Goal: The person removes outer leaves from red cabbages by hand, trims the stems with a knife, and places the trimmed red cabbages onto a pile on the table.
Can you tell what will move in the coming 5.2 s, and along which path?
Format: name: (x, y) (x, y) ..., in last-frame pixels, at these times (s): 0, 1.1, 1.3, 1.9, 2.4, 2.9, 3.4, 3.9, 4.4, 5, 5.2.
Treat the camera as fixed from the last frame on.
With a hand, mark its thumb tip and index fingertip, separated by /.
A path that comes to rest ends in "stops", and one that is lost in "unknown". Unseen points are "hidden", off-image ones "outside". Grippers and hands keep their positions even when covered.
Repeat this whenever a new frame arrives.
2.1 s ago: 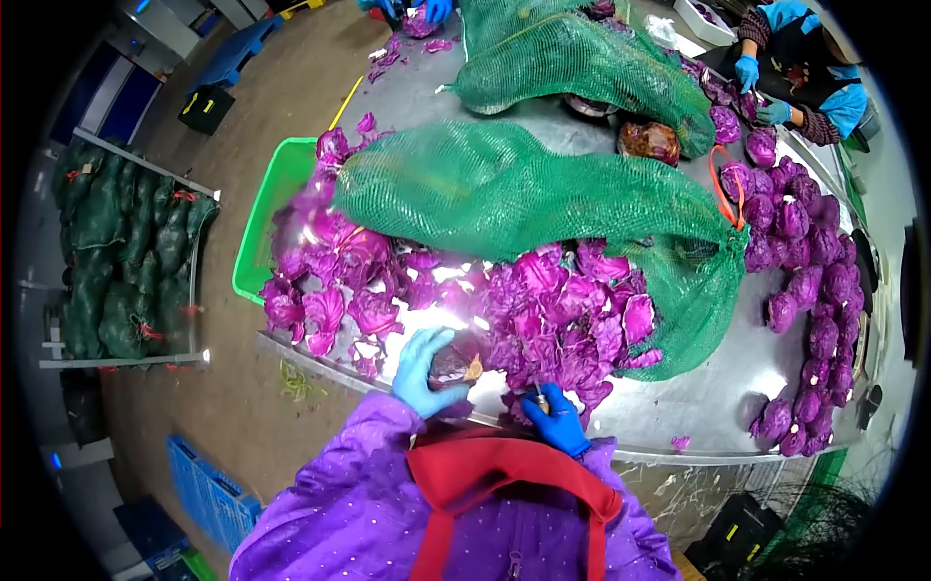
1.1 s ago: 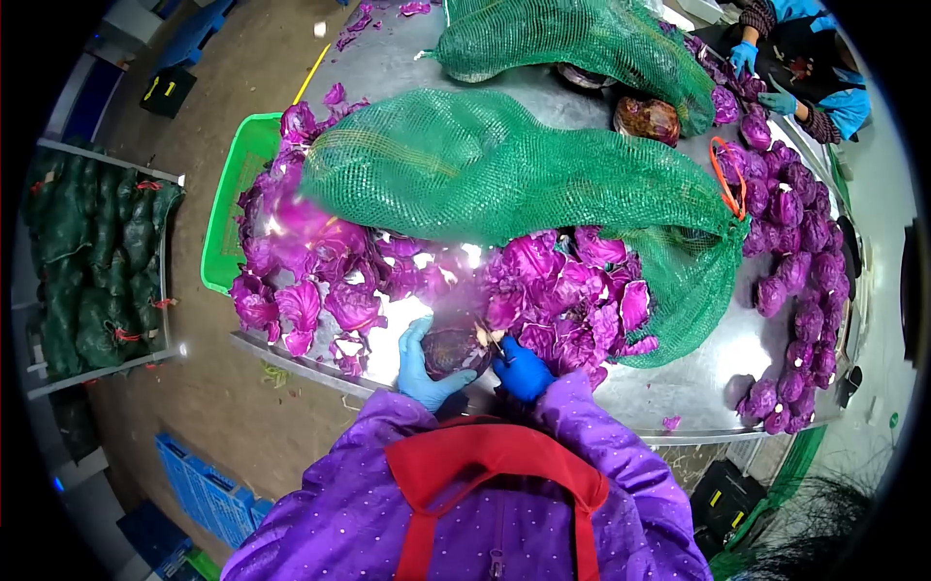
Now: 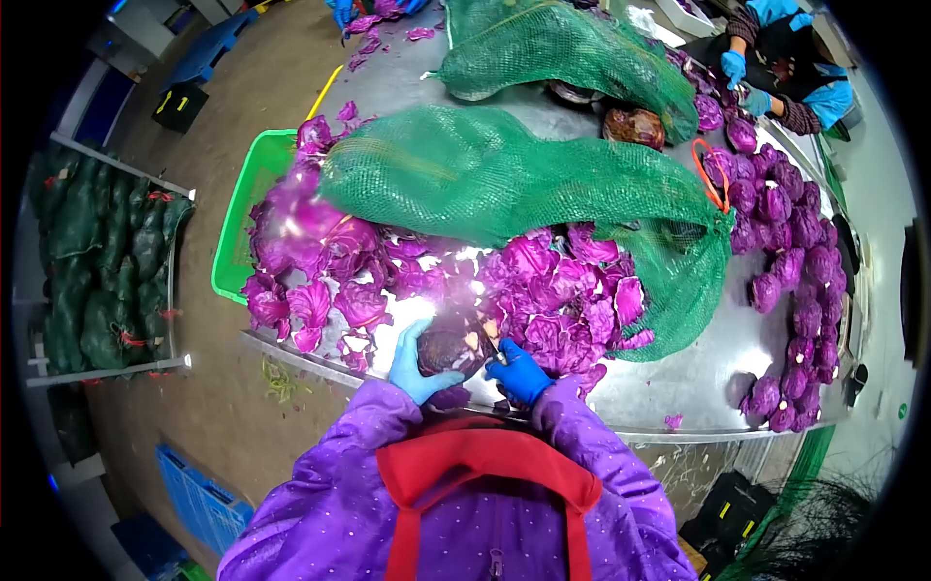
red cabbage: (451, 346) (434, 333) (432, 329) (441, 327) (424, 325) (441, 324) (447, 317) stops
curved trimming knife: (490, 341) (478, 294) (476, 284) (469, 319) (492, 293) (494, 293) (495, 294) (523, 297) (510, 299) (492, 303) (495, 293)
left hand: (457, 376)/(425, 320) (446, 344)/(417, 315) (447, 352)/(421, 311) (459, 351)/(423, 304) (429, 338)/(392, 309) (461, 350)/(418, 301) (458, 349)/(424, 292) (475, 349)/(427, 290) (477, 344)/(419, 291) (472, 350)/(421, 296) (475, 351)/(424, 296)
right hand: (485, 368)/(491, 351) (456, 344)/(457, 300) (484, 305)/(483, 300) (459, 335)/(460, 305) (488, 323)/(490, 304) (456, 334)/(454, 289) (477, 308)/(483, 282) (511, 312)/(518, 300) (472, 333)/(469, 284) (473, 328)/(488, 282) (485, 327)/(498, 295)

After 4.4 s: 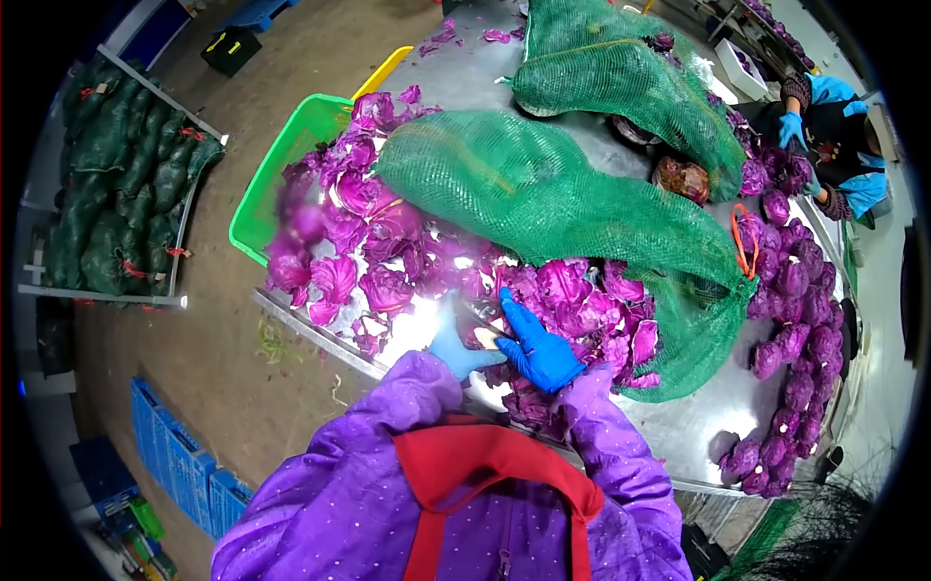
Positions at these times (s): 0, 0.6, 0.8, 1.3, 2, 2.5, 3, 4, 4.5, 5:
red cabbage: (479, 325) (479, 328) (478, 329) (482, 332) (489, 323) (465, 328) (485, 332) (488, 335) (475, 346) (449, 350)
curved trimming knife: (539, 318) (523, 318) (525, 308) (531, 303) (531, 291) (536, 328) (514, 323) (551, 306) (538, 299) (487, 335)
left hand: (499, 354)/(451, 290) (493, 359)/(453, 296) (497, 361)/(458, 297) (492, 366)/(468, 291) (504, 354)/(481, 288) (486, 356)/(442, 306) (501, 367)/(471, 300) (498, 372)/(484, 302) (482, 379)/(477, 311) (454, 377)/(436, 313)
right hand: (500, 343)/(507, 296) (501, 338)/(522, 297) (509, 340)/(526, 311) (516, 327)/(519, 315) (520, 315)/(526, 312) (519, 337)/(532, 324) (499, 332)/(510, 307) (539, 316)/(547, 313) (524, 325)/(528, 314) (477, 345)/(481, 311)

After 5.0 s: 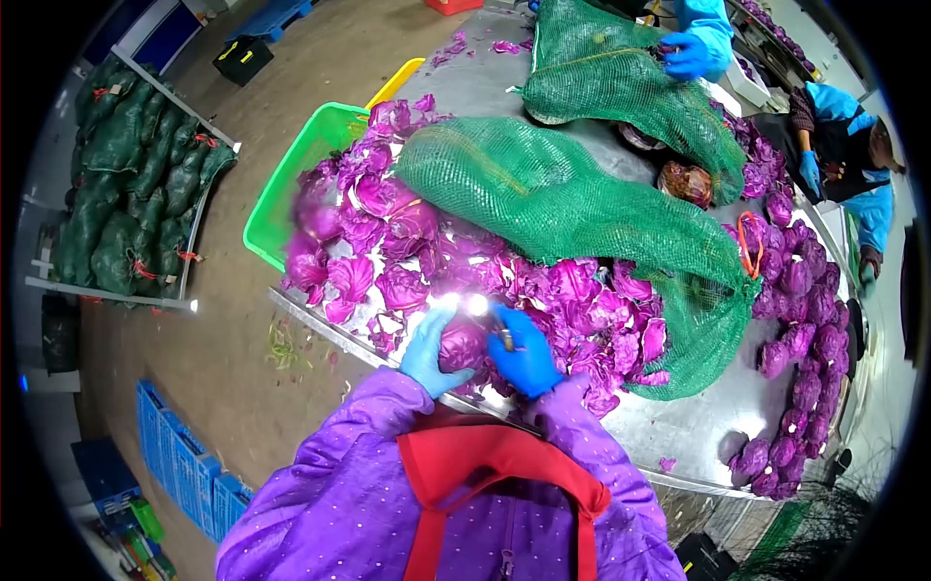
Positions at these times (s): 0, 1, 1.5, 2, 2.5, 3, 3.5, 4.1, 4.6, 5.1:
red cabbage: (464, 344) (453, 348) (453, 352) (449, 344) (451, 329) (457, 315) (457, 306) (459, 307) (485, 336) (494, 338)
curved trimming knife: (502, 330) (506, 303) (493, 291) (474, 336) (499, 331) (496, 313) (505, 319) (558, 310) (503, 305) (526, 319)
left hand: (469, 372)/(452, 308) (461, 380)/(433, 312) (459, 388)/(442, 323) (459, 376)/(427, 308) (451, 333)/(428, 307) (481, 334)/(430, 299) (487, 329)/(425, 284) (461, 312)/(437, 291) (463, 311)/(475, 318) (490, 326)/(477, 316)
right hand: (492, 339)/(495, 306) (492, 320)/(495, 310) (488, 304)/(495, 305) (471, 346)/(476, 336) (484, 344)/(493, 309) (491, 338)/(507, 303) (491, 327)/(498, 317) (540, 315)/(545, 310) (509, 321)/(512, 303) (516, 340)/(526, 308)

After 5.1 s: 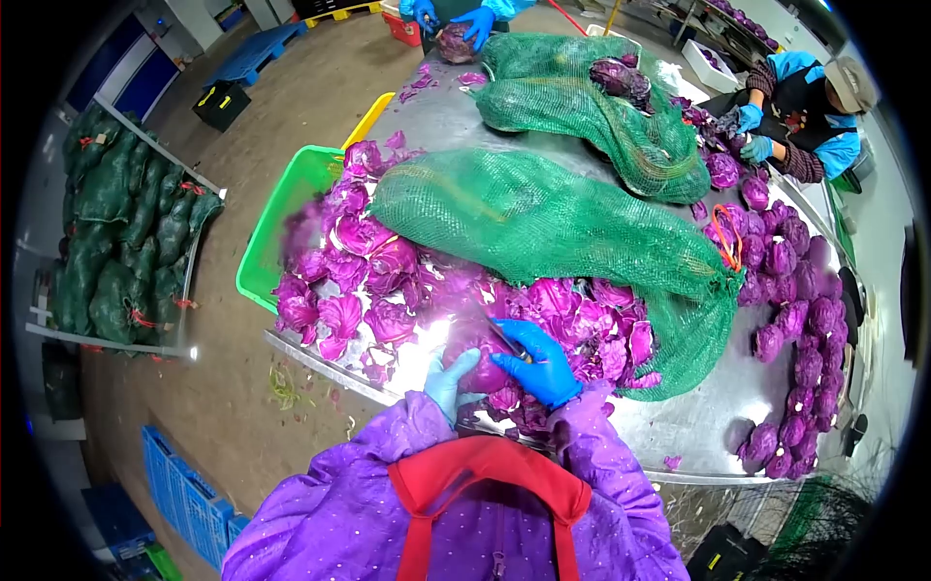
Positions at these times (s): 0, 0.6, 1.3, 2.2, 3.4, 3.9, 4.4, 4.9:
red cabbage: (479, 360) (471, 346) (484, 347) (493, 354) (477, 363) (485, 345) (502, 366) (506, 384)
curved trimming knife: (505, 338) (565, 329) (586, 305) (525, 360) hidden (534, 354) (548, 356) (549, 363)
left hand: (472, 349)/(461, 341) (428, 328)/(482, 330) (451, 333)/(520, 355) (500, 392)/(467, 325) (480, 368)/(464, 338) (490, 355)/(464, 317) (497, 391)/(484, 321) (489, 408)/(505, 338)
right hand: (498, 359)/(504, 328) (543, 342)/(562, 314) (561, 330)/(569, 311) (500, 373)/(507, 343) (542, 329)/(531, 328) (519, 353)/(530, 329) (525, 369)/(529, 331) (538, 363)/(540, 360)

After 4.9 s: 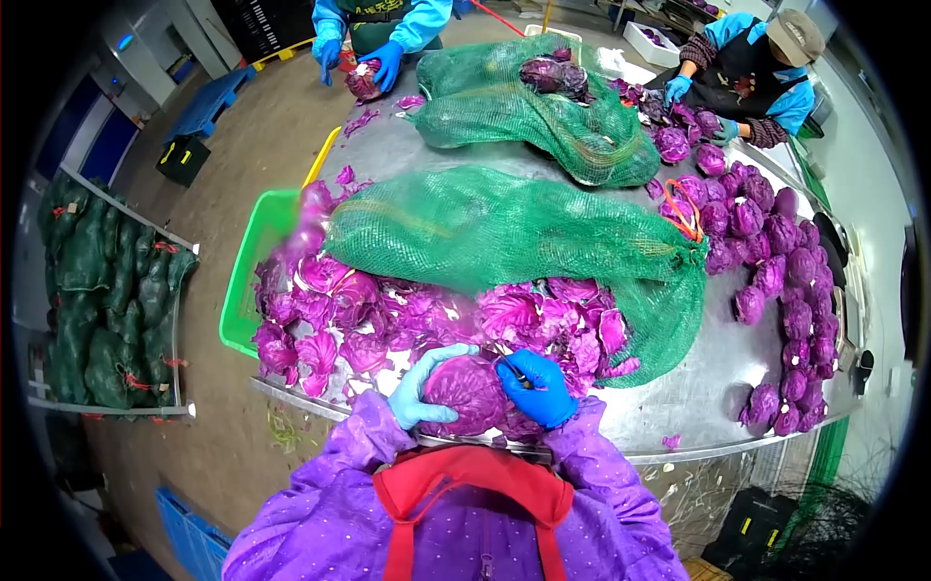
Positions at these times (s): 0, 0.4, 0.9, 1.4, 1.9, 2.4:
red cabbage: (464, 395) (470, 386) (466, 397) (506, 395) (732, 354) (775, 361)
curved trimming knife: (512, 367) (523, 354) (562, 345) (627, 334) (637, 443) (653, 447)
left hand: (458, 420)/(463, 350) (455, 407)/(465, 336) (456, 425)/(473, 352) (476, 415)/(507, 346) (720, 330)/(715, 340) (748, 347)/(739, 344)
right hand: (500, 370)/(502, 366) (504, 386)/(504, 358) (543, 357)/(545, 345) (600, 353)/(602, 344) (632, 445)/(618, 435) (646, 462)/(625, 458)

